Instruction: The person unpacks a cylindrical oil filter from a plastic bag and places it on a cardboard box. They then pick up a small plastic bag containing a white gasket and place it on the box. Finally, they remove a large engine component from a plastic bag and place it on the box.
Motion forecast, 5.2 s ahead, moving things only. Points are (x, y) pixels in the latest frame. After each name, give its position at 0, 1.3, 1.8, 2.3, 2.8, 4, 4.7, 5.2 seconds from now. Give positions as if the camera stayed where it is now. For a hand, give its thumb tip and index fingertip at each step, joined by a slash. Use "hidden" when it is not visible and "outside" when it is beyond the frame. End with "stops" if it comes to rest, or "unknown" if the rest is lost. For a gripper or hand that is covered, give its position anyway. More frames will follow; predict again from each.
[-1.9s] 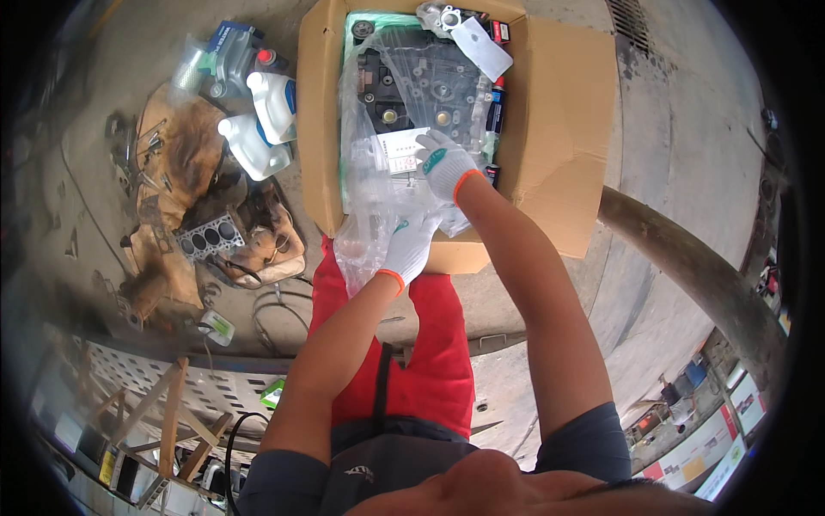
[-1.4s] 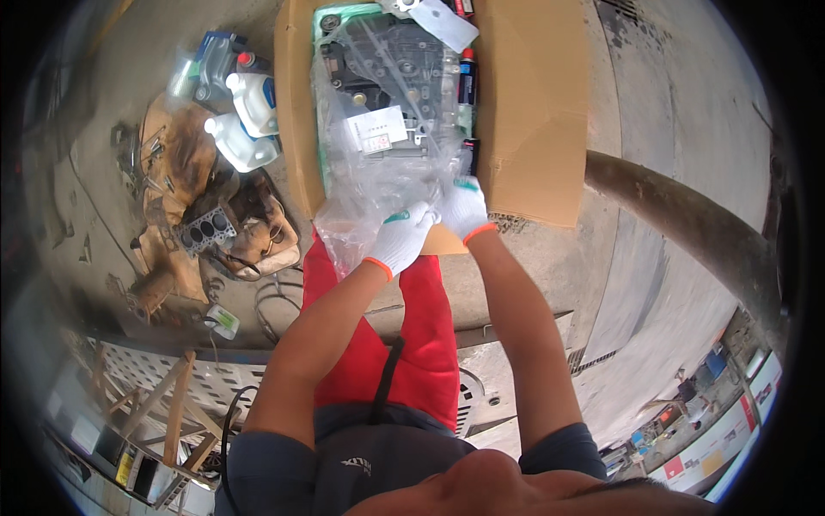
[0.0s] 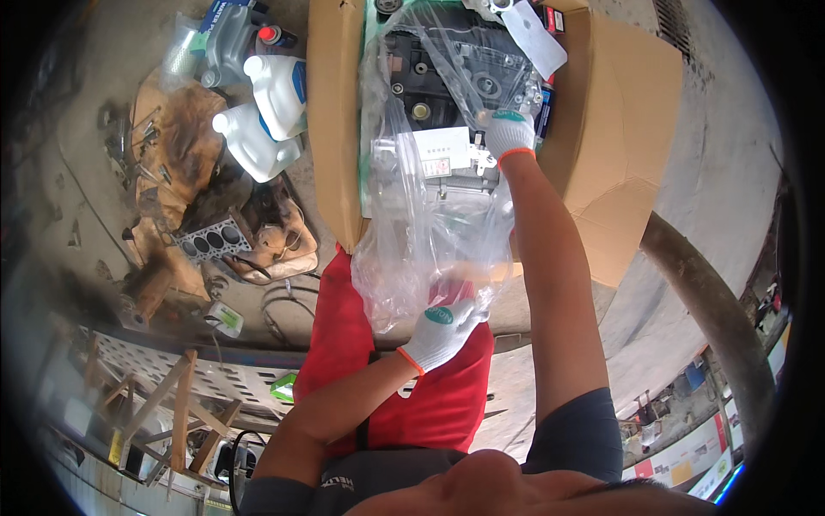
large clear plastic bag: (432, 193) (469, 203) (465, 225) (408, 216) (405, 208) (408, 185) (413, 178) (410, 185)
white paper card: (441, 150) (441, 150) (441, 150) (441, 150) (441, 150) (424, 154) hidden hidden
left hand: (478, 318)/(477, 311) (517, 225)/(500, 228) (464, 343)/(460, 338) (313, 365)/(316, 357) (301, 284)/(292, 278) (342, 150)/(321, 145) stops
right hand: (495, 124)/(490, 124) (489, 324)/(501, 325) (515, 355)/(506, 343) (498, 211)/(522, 184) (498, 218)/(506, 203) (443, 166)/(440, 147) (472, 230)/(478, 204) (462, 203)/(463, 199)

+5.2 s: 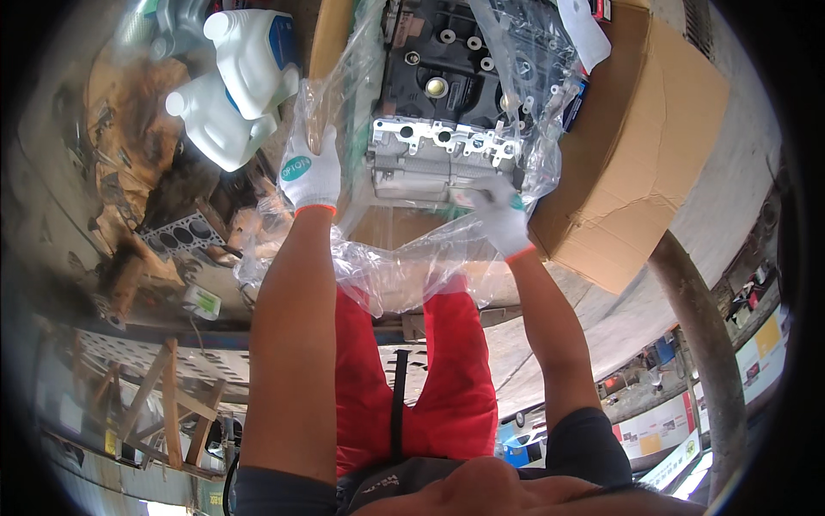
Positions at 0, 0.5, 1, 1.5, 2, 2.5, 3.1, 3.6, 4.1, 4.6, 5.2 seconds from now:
large clear plastic bag: (415, 174) (420, 167) (435, 165) (427, 159) (419, 148) (408, 156) (410, 153) (428, 159) stops
left hand: (330, 128)/(299, 123) (324, 130)/(296, 124) (317, 128)/(291, 126) (320, 130)/(295, 127) (324, 133)/(302, 125) (332, 133)/(308, 120) (340, 132)/(318, 120) (345, 135)/(323, 119) (339, 133)/(317, 120) stops
right hand: (473, 197)/(475, 191) (542, 261)/(563, 246) (572, 106)/(578, 113) (488, 119)/(487, 126) (553, 54)/(546, 43) (592, 10)/(583, 4) (497, 184)/(501, 158) (537, 191)/(549, 169) (536, 186)/(525, 178) (539, 186)/(524, 172) (525, 185)/(532, 184)

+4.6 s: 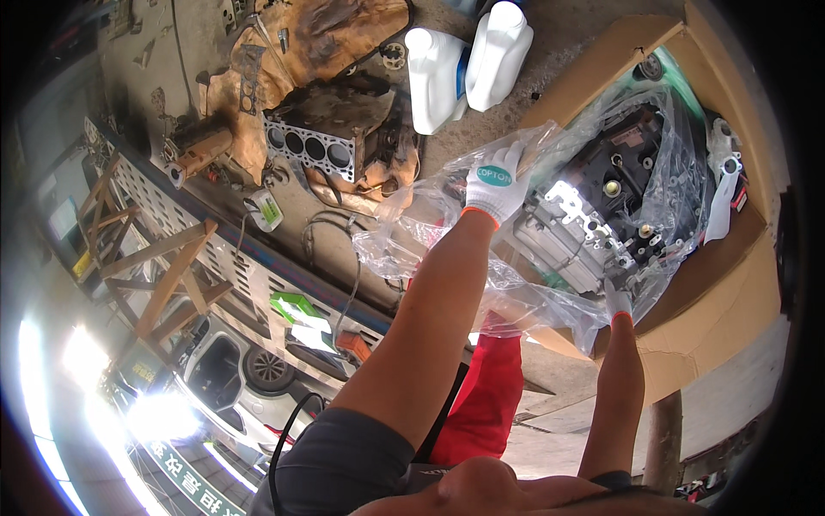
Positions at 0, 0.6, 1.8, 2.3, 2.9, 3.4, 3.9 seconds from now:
large clear plastic bag: (561, 226) (559, 226) (548, 227) (569, 235) (571, 239) (575, 241) (581, 236)
left hand: (528, 169)/(514, 145) (527, 169)/(509, 144) (522, 160)/(500, 134) (515, 156)/(493, 132) stops
right hand: (608, 296)/(605, 278) (601, 290)/(606, 292) (582, 290)/(608, 287) (654, 257)/(656, 263) (688, 226)/(696, 222) (714, 225)/(711, 229) (685, 241)/(707, 234)

